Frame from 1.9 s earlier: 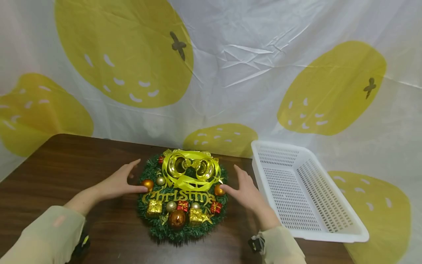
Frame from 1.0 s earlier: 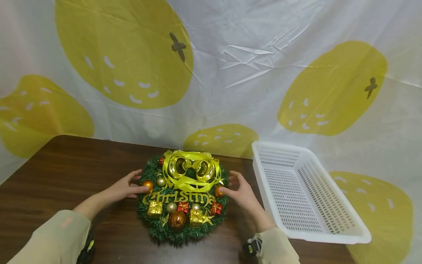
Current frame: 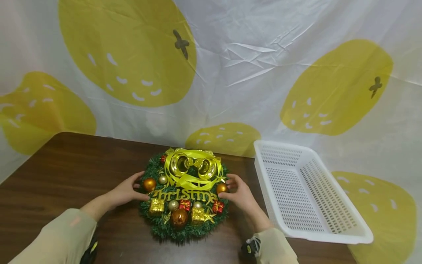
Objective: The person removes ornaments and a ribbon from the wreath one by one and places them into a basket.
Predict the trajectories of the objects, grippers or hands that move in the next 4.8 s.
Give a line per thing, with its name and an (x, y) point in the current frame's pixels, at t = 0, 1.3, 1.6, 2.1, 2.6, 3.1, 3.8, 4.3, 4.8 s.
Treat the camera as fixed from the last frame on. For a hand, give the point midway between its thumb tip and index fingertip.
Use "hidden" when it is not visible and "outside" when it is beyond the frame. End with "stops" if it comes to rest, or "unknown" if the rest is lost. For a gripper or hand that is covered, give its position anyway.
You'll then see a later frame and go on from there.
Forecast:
small orange ball ornament: (222, 188) (225, 182) (226, 180) (229, 175) (236, 169) (254, 161) (280, 158) (289, 166) (289, 175)
right hand: (224, 181) (226, 179) (227, 177) (231, 171) (237, 165) (252, 158) (277, 155) (284, 163) (284, 172)

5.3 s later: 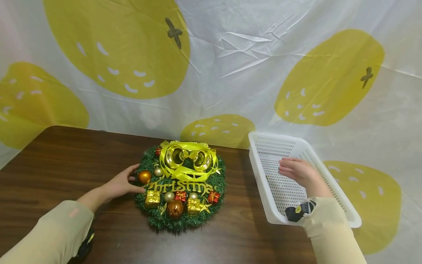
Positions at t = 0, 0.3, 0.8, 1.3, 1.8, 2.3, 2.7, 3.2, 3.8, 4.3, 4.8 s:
small orange ball ornament: (278, 183) (275, 197) stops
right hand: (279, 160) (267, 154) (240, 158) (221, 169) (208, 177) (202, 182) (197, 186) (194, 191) (192, 193) (193, 189) (198, 183)

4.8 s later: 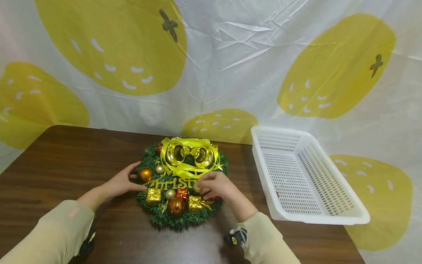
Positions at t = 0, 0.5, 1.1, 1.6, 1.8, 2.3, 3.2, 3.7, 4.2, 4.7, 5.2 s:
small pale gold ball ornament: (197, 187) (201, 183) (204, 176) (207, 172) (211, 169) (224, 159) (257, 148) (280, 146) (290, 154) (288, 163) hidden
right hand: (199, 180) (203, 174) (204, 172) (209, 169) (212, 166) (225, 157) (257, 146) (278, 145) (288, 151) (285, 160) (285, 158)

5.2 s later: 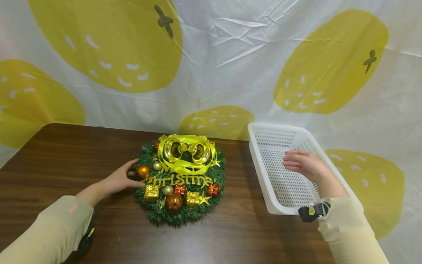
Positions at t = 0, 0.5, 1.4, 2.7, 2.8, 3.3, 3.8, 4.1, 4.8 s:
large shiny copper ball ornament: (174, 202) (174, 202) (174, 202) (174, 202) (174, 202) (173, 202) (173, 202) (174, 196) (194, 173)
right hand: (281, 154) (267, 143) (215, 161) (181, 188) (180, 189) (176, 196) (176, 198) (178, 192) (197, 168)

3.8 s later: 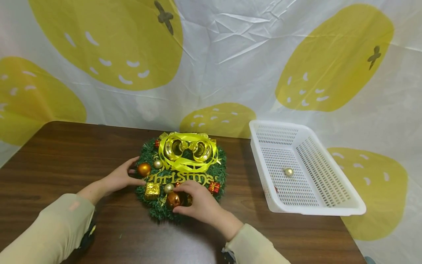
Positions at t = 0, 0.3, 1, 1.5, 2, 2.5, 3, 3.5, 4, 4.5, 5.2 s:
large shiny copper ball ornament: (174, 199) (175, 194) (195, 171) (205, 164) (214, 158) (228, 152) (247, 145) (269, 144) (286, 151) (285, 163) (256, 147)
right hand: (177, 196) (179, 190) (198, 167) (208, 160) (218, 154) (231, 149) (248, 142) (269, 140) (284, 146) (284, 158) (278, 159)

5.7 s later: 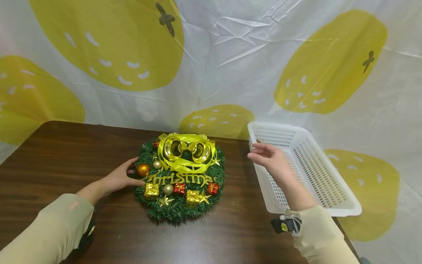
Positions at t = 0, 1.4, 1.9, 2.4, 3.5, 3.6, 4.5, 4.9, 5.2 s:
small pale gold ball ornament: (168, 189) (168, 189) (168, 189) (167, 190) (174, 175) (175, 173) (192, 164) (201, 161) (210, 157)
right hand: (251, 149) (176, 177) (172, 182) (170, 186) (176, 174) (177, 172) (193, 162) (201, 158) (211, 153)

